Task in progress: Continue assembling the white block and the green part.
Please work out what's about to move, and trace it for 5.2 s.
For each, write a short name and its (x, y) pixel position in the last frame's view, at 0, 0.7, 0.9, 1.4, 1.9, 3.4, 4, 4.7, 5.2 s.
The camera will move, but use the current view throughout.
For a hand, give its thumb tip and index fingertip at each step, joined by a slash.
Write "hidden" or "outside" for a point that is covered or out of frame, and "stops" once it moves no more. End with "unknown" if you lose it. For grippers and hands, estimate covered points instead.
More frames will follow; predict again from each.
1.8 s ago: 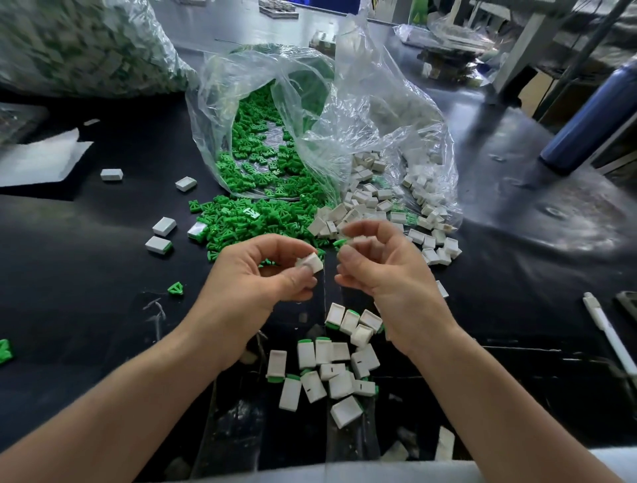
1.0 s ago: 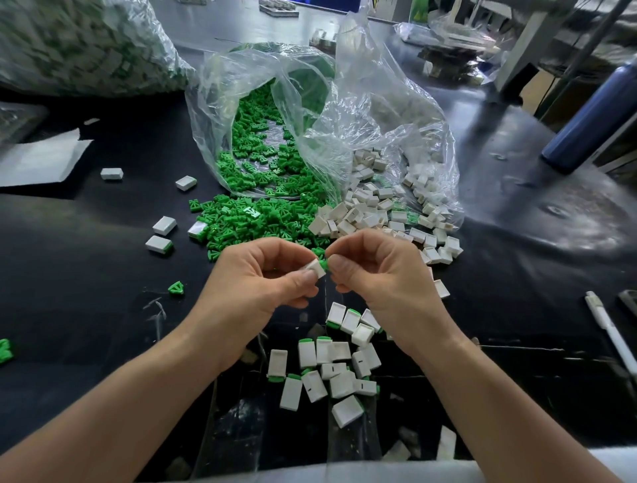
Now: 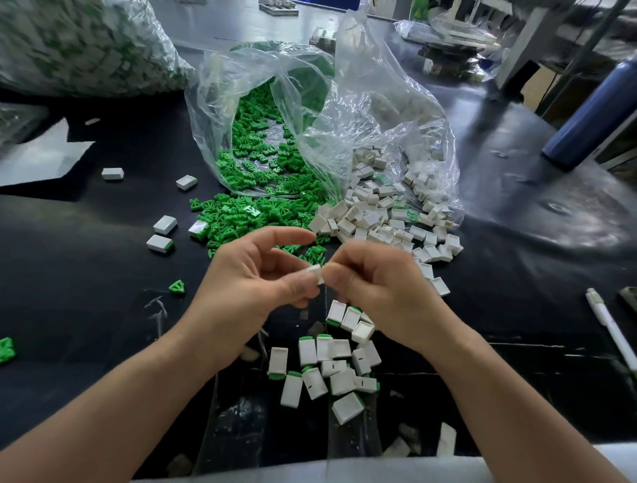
white rectangular block: (315, 275) (321, 263) (324, 269) (319, 278) hidden (328, 294) (342, 348) stops
green plastic clip: (326, 268) (331, 258) (327, 263) (316, 267) hidden (333, 282) hidden hidden hidden
white rectangular block: hidden hidden hidden hidden hidden hidden hidden (289, 251) (300, 261)
left hand: (326, 283)/(322, 239) (325, 272)/(327, 233) (343, 281)/(326, 231) (329, 275)/(335, 238) (320, 286)/(328, 241) (330, 287)/(334, 250) (317, 281)/(320, 242) (294, 256)/(298, 239) (305, 269)/(310, 252)
right hand: (310, 264)/(329, 287) (336, 232)/(303, 288) (329, 238)/(303, 286) (319, 247)/(299, 292) (309, 256)/(302, 299) (373, 242)/(374, 229) (344, 242)/(348, 241) (330, 256)/(305, 227) (329, 271)/(326, 260)

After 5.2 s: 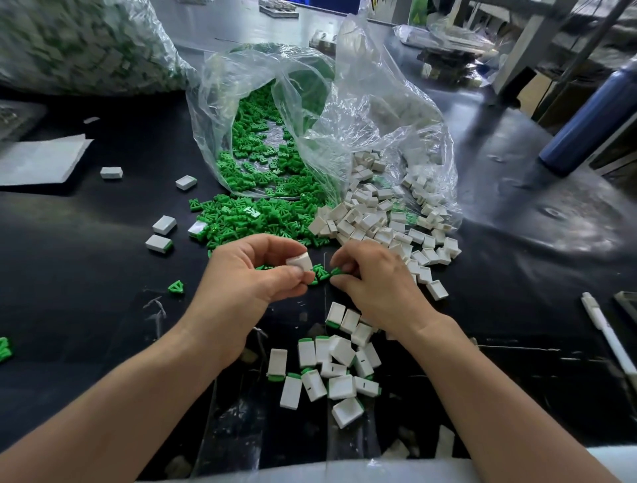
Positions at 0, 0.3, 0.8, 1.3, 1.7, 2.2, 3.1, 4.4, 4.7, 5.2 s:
white rectangular block: (300, 263) (303, 265) (289, 264) (307, 268) (311, 269) (309, 265) (307, 287) (319, 273) (321, 278) (320, 280)
green plastic clip: (336, 271) (334, 266) (328, 256) (322, 263) (322, 268) (319, 263) hidden (320, 265) stops
left hand: (305, 271)/(310, 254) (307, 271)/(313, 257) (311, 275)/(321, 259) (320, 276)/(323, 260) (323, 277)/(324, 251) (324, 274)/(321, 241) (320, 298)/(325, 250) (322, 273)/(326, 233) (321, 274)/(329, 237) (323, 282)/(335, 244)
right hand: (329, 273)/(325, 261) (336, 248)/(332, 243) (326, 255)/(320, 250) (320, 262)/(315, 256) (317, 261)/(313, 266) (319, 249)/(322, 281) (314, 285)/(327, 301) (325, 242)/(305, 298) (326, 245)/(298, 295) (316, 254)/(297, 300)

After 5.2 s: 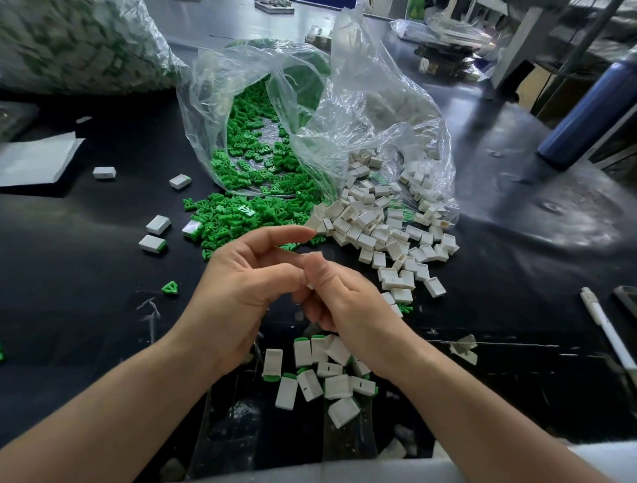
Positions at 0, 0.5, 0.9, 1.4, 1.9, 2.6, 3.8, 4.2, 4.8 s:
white rectangular block: (315, 279) (315, 282) (308, 269) (359, 379) stops
green plastic clip: (312, 268) (312, 270) (312, 256) (368, 393) stops
white rectangular block: hidden hidden hidden hidden (332, 251) (293, 265) (291, 265) (301, 266) (304, 272)
green plastic clip: hidden hidden hidden hidden (316, 271) (320, 276) hidden (332, 260) (315, 270)
left hand: (317, 281)/(329, 242) (319, 286)/(325, 242) (307, 263)/(307, 233) (317, 271)/(319, 253) (305, 269)/(305, 237) (294, 274)/(301, 242) (305, 274)/(309, 261) (314, 270)/(311, 261) (316, 278)/(314, 251)
right hand: (310, 253)/(292, 300) (319, 244)/(284, 298) (335, 224)/(327, 277) (363, 234)/(367, 219) (333, 245)/(323, 236) (309, 270)/(305, 253) (315, 293)/(313, 286) (325, 251)/(327, 245) (312, 264)/(317, 262)

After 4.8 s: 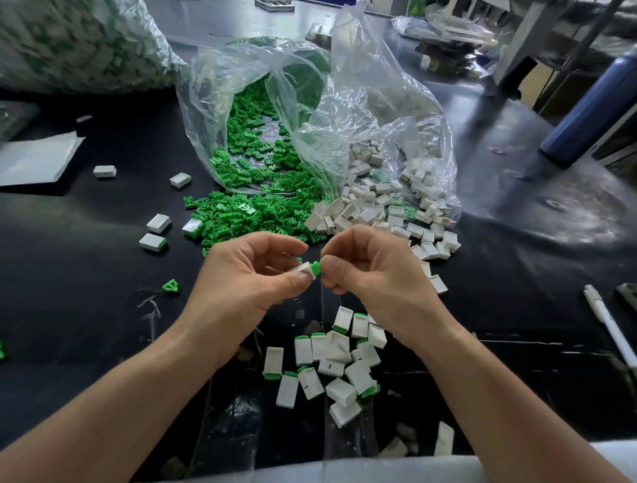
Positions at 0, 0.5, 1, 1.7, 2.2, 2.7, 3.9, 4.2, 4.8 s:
white rectangular block: (305, 270) (302, 273) (304, 276) (302, 285) (312, 268) (312, 265) (307, 269) (308, 267) (310, 278)
green plastic clip: (316, 268) (314, 273) (313, 277) (310, 284) (323, 263) (321, 260) (317, 267) (317, 265) (309, 267)
left hand: (317, 276)/(314, 249) (315, 279)/(312, 250) (319, 288)/(316, 250) (319, 297)/(320, 241) (324, 285)/(321, 229) (320, 278)/(321, 232) (319, 283)/(319, 228) (335, 292)/(322, 224) (310, 275)/(325, 233)
right hand: (313, 262)/(318, 260) (311, 267)/(318, 268) (309, 272)/(316, 271) (310, 278)/(322, 299) (326, 241)/(327, 288) (327, 237)/(296, 293) (321, 245)/(296, 293) (309, 243)/(284, 283) (317, 246)/(299, 294)

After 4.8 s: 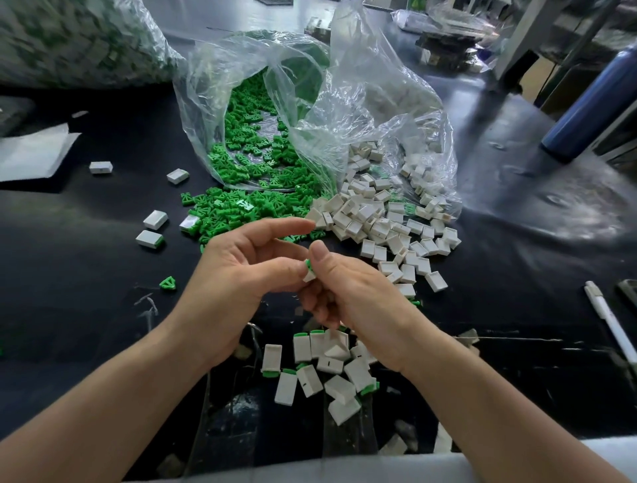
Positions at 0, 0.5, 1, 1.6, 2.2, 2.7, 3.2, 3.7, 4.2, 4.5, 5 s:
white rectangular block: (309, 275) (311, 276) (313, 277) (337, 356) stops
green plastic clip: (308, 264) (310, 264) (313, 263) (353, 358) stops
white rectangular block: hidden hidden hidden hidden (371, 239) (280, 246) (284, 244) (298, 260) (302, 268) (301, 268) (304, 276)
green plastic clip: hidden hidden hidden hidden (300, 275) (300, 275) (310, 264) (321, 254) (312, 262) (309, 264) (310, 274)
left hand: (309, 272)/(323, 230) (310, 282)/(324, 233) (322, 287)/(322, 228) (354, 299)/(349, 267) (288, 251)/(296, 232) (294, 247)/(285, 223) (288, 251)/(285, 232) (303, 262)/(302, 242) (310, 272)/(304, 244) (311, 270)/(305, 244) (314, 283)/(311, 245)
right hand: (315, 243)/(298, 291) (301, 249)/(285, 289) (319, 235)/(291, 294) (365, 214)/(362, 225) (354, 240)/(363, 225) (293, 268)/(301, 245) (301, 277)/(300, 269) (325, 246)/(314, 237) (313, 253)/(306, 245) (310, 256)/(309, 279) (311, 265)/(321, 290)

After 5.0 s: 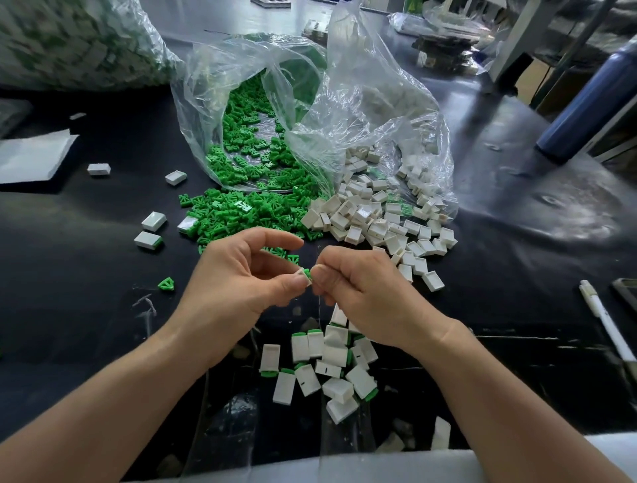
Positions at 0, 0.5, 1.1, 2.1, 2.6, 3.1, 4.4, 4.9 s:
white rectangular block: (302, 276) (297, 293) (293, 306) (313, 271) (312, 273) (311, 272) (309, 267) (314, 264)
green plastic clip: (308, 274) (303, 293) (299, 307) (322, 266) (319, 270) (319, 270) (315, 266) (320, 259)
left hand: (312, 283)/(309, 245) (304, 301)/(320, 241) (301, 310)/(322, 242) (321, 283)/(318, 221) (320, 283)/(316, 221) (317, 282)/(318, 222) (327, 284)/(326, 208) (334, 288)/(320, 210)
right hand: (308, 265)/(319, 289) (301, 285)/(320, 301) (297, 299)/(314, 311) (327, 234)/(295, 297) (318, 238)/(280, 281) (318, 241)/(287, 287) (315, 239)/(248, 270) (317, 230)/(256, 284)

